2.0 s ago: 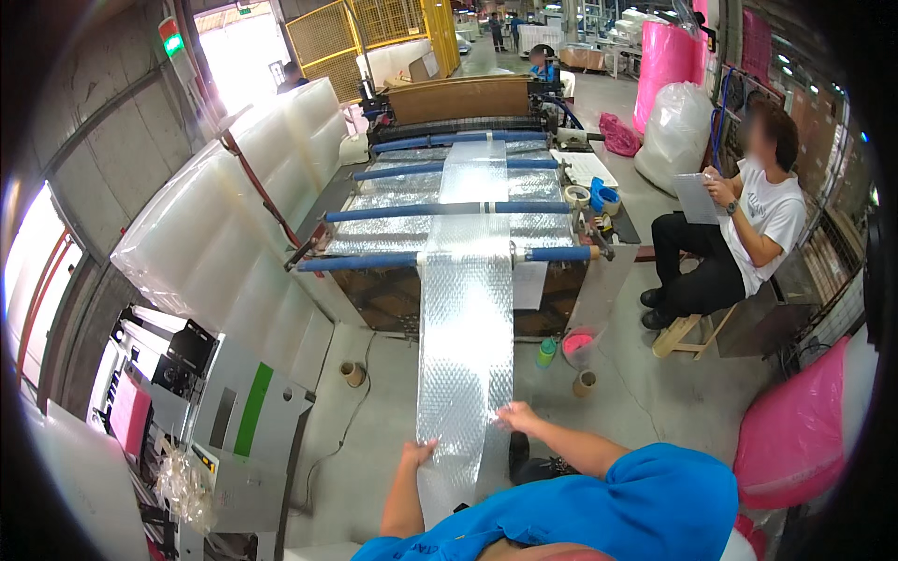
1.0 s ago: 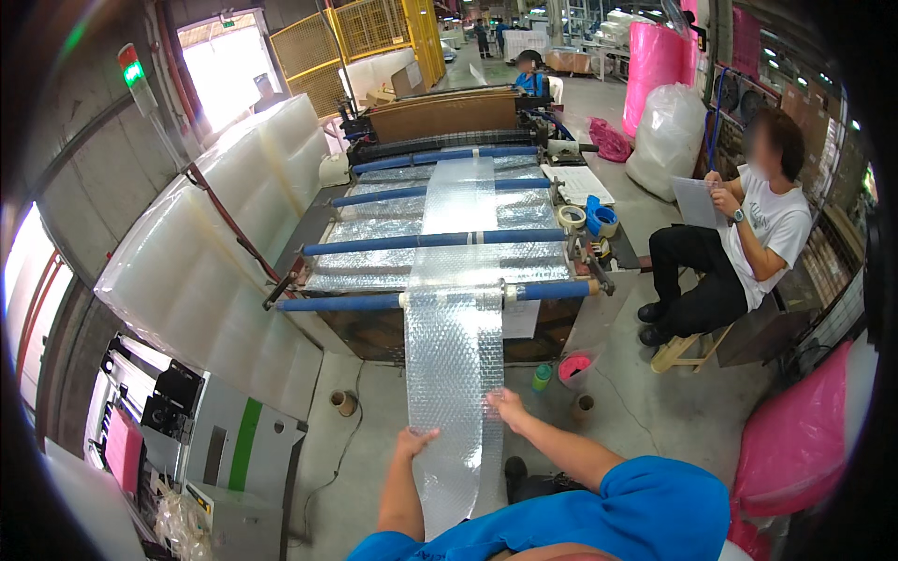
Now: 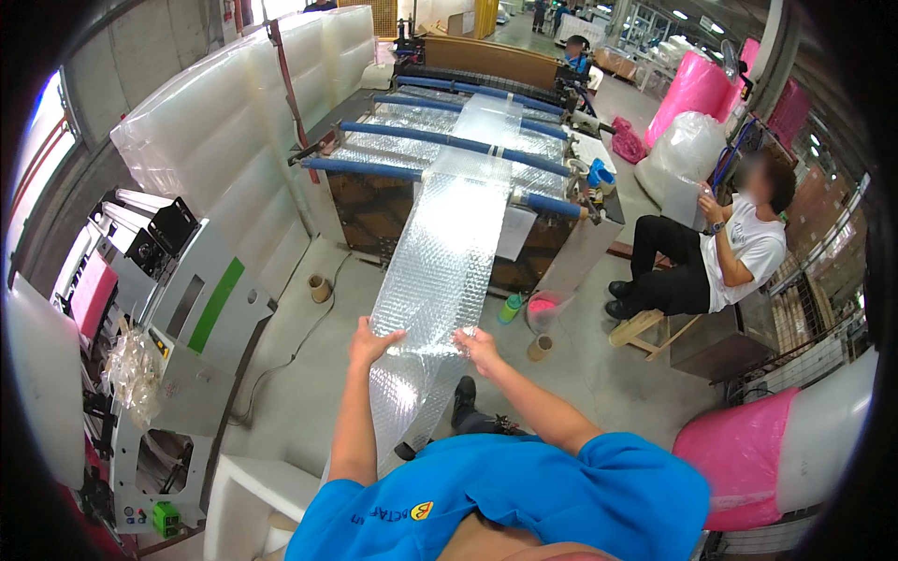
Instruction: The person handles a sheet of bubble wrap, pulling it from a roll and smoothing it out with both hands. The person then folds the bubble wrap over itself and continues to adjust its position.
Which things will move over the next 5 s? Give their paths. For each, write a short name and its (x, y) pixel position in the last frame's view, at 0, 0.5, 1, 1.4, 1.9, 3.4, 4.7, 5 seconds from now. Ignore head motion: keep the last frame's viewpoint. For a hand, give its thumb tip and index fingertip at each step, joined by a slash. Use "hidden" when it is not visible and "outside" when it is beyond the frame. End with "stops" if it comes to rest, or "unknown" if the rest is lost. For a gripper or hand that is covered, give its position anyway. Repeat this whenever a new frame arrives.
long clear bubble wrap sheet: (443, 266) (445, 261) (452, 255) (453, 241) (457, 226) (438, 276) (445, 227) (443, 231)
left hand: (400, 334)/(371, 321) (401, 345)/(379, 337) (406, 361)/(384, 355) (416, 315)/(395, 313) (427, 265)/(411, 265) (398, 315)/(387, 309) (421, 239)/(405, 236) (419, 244)/(403, 245)
right hand: (458, 331)/(456, 333) (456, 342)/(456, 343) (454, 360)/(454, 365) (464, 314)/(463, 318) (481, 256)/(477, 260) (781, 297)/(796, 326) (572, 323)/(546, 321) (593, 338)/(572, 337)

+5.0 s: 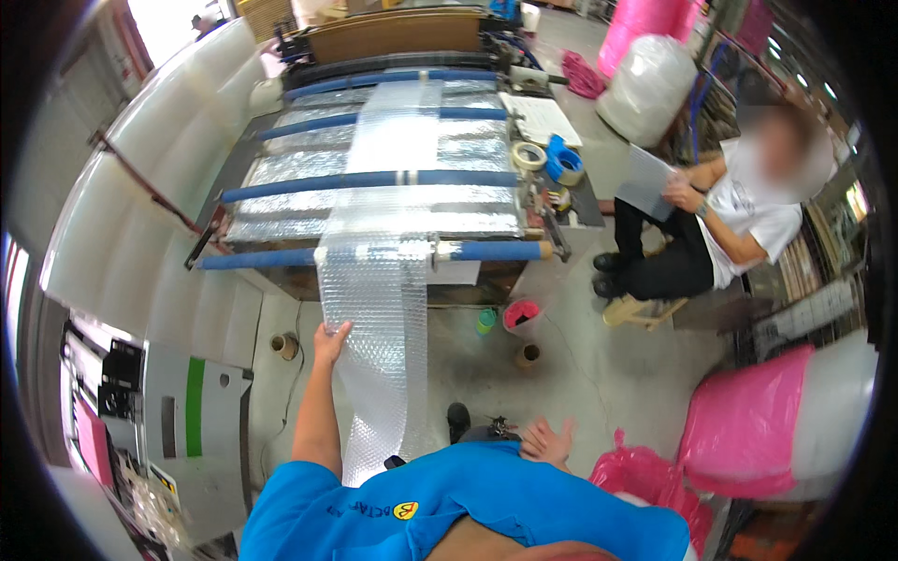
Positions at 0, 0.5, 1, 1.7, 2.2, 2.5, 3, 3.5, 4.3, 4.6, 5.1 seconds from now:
long clear bubble wrap sheet: (375, 295) (370, 278) (377, 296) (382, 309) (387, 284) (386, 286) (386, 319) (375, 361) (378, 313) (381, 298) (376, 292)
left hand: (349, 324)/(334, 324) (351, 344)/(339, 340) (346, 358)/(339, 358) (350, 382)/(342, 382) (353, 355)/(349, 358) (350, 312)/(339, 314) (364, 406)/(343, 401) (322, 411)/(325, 411) (336, 408)/(337, 412) (342, 406)/(342, 412) (342, 394)/(337, 395)
right hand: (575, 413)/(546, 430) (531, 384)/(499, 401) (540, 397)/(510, 417) (420, 362)/(418, 366) (426, 335)/(425, 341) (426, 285)/(421, 293) (420, 397)/(421, 401) (497, 457)/(472, 466) (501, 416)/(468, 439) (543, 432)/(515, 450) (509, 387)/(485, 411)

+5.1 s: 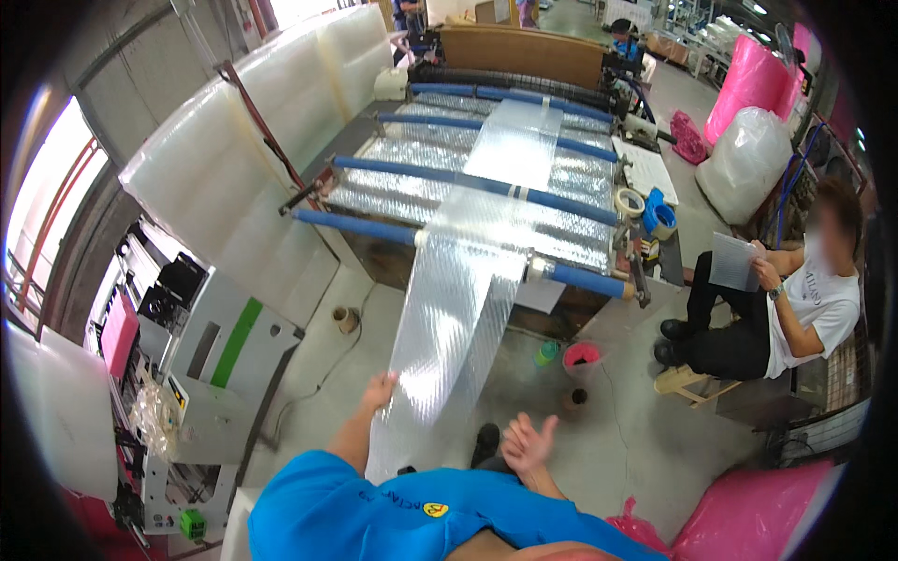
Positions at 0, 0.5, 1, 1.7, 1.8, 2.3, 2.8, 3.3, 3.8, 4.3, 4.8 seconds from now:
long clear bubble wrap sheet: (459, 295) (458, 302) (462, 309) (452, 332) (453, 334) (452, 335) (473, 299) (473, 283) (478, 295) (450, 347) (432, 363)
left hand: (394, 378)/(388, 378) (416, 300)/(411, 304) (422, 359)/(405, 356) (403, 391)/(392, 378) (406, 390)/(392, 377) (397, 392)/(388, 380) (415, 402)/(404, 396) (434, 329)/(423, 327) (440, 377)/(429, 364) (413, 419)/(395, 406) (360, 415)/(358, 421)
right hand: (557, 415)/(528, 430) (561, 408)/(534, 419) (619, 292)/(592, 302) unknown

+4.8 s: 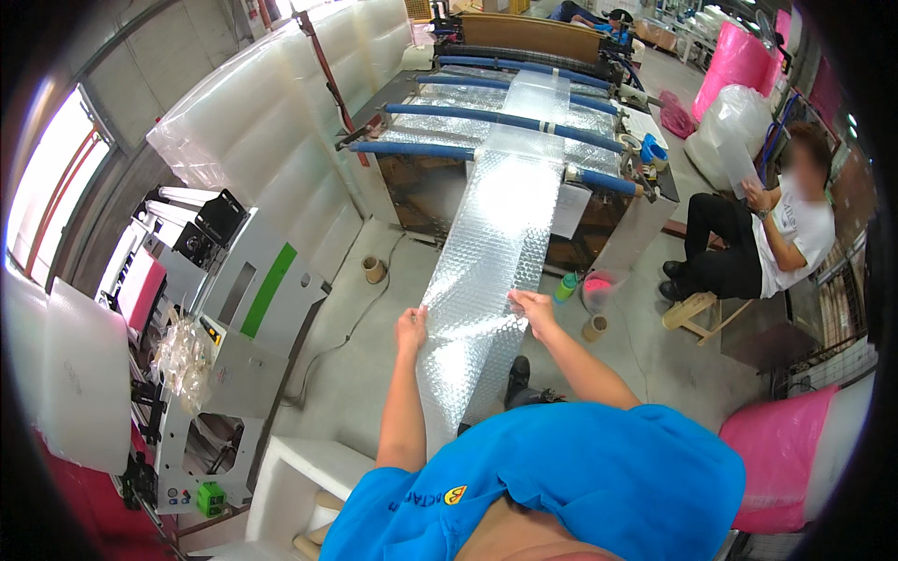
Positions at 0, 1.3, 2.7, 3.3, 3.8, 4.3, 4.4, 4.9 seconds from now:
long clear bubble wrap sheet: (494, 245) (511, 213) (505, 237) (512, 212) (507, 219) (510, 209) (507, 209) (504, 233)
left hand: (425, 307)/(420, 318) (524, 300)/(521, 316) (563, 258)/(568, 268) (508, 239)/(501, 247) (474, 272)/(464, 274) (482, 216)/(470, 219) (480, 212)/(467, 214) (474, 297)/(455, 289)
right hand: (514, 293)/(510, 294) (513, 284)/(516, 288) (526, 225)/(529, 227) (528, 225)/(530, 229) (517, 271)/(519, 270) (531, 220)/(533, 222) (533, 211)/(535, 211) (520, 330)/(515, 325)

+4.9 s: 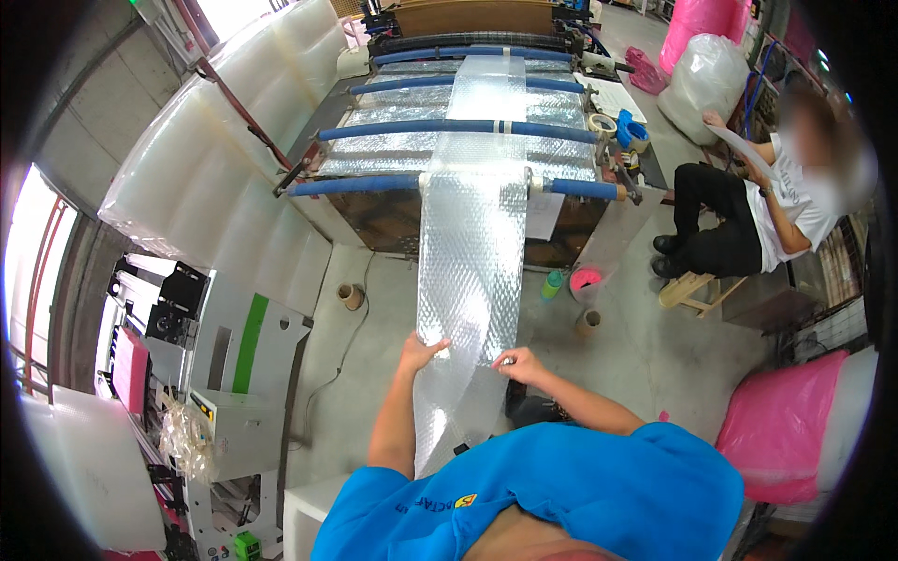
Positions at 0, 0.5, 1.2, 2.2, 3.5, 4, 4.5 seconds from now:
long clear bubble wrap sheet: (471, 264) (457, 305) (468, 284) (483, 228) (472, 281) (455, 323) (465, 302)
left hand: (448, 342)/(428, 332) (424, 365)/(410, 355) (416, 362)/(410, 368) (438, 320)/(432, 329) (438, 384)/(411, 383) (413, 392)/(401, 395) (409, 389)/(408, 394)
right hand: (502, 369)/(496, 364) (478, 359)/(478, 347) (481, 374)/(488, 377) (491, 336)/(497, 338) (484, 383)/(486, 380) (481, 389)/(483, 389) (476, 392)/(485, 396)

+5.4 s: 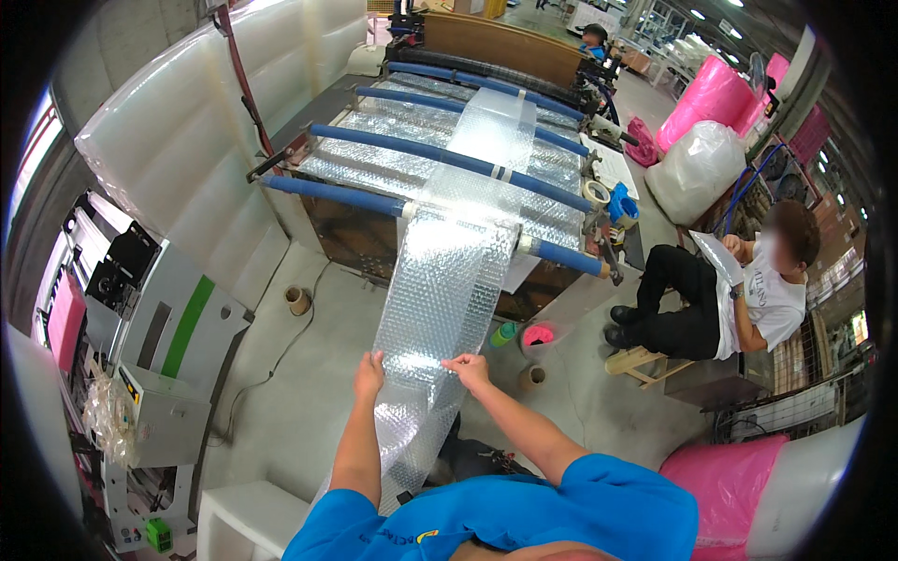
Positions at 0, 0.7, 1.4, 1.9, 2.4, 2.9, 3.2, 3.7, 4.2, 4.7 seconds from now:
long clear bubble wrap sheet: (445, 295) (443, 294) (422, 350) (419, 351) (426, 334) (441, 296) (446, 282) (441, 304) (423, 333) (415, 351)
left hand: (380, 353)/(374, 360) (394, 368)/(378, 367) (364, 410)/(346, 404) (357, 410)/(342, 407) (371, 421)/(360, 416) (394, 352)/(379, 353) (405, 311)/(390, 312) (394, 379)/(379, 379) (364, 410)/(347, 402) (339, 402)/(335, 403)
right hand: (445, 363)/(453, 368) (448, 370)/(447, 366) (442, 421)/(436, 417) (425, 424)/(426, 421) (427, 427)/(433, 430) (449, 358)/(452, 362) (463, 316)/(465, 318) (448, 362)/(451, 363) (423, 406)/(431, 411) (421, 407)/(431, 415)

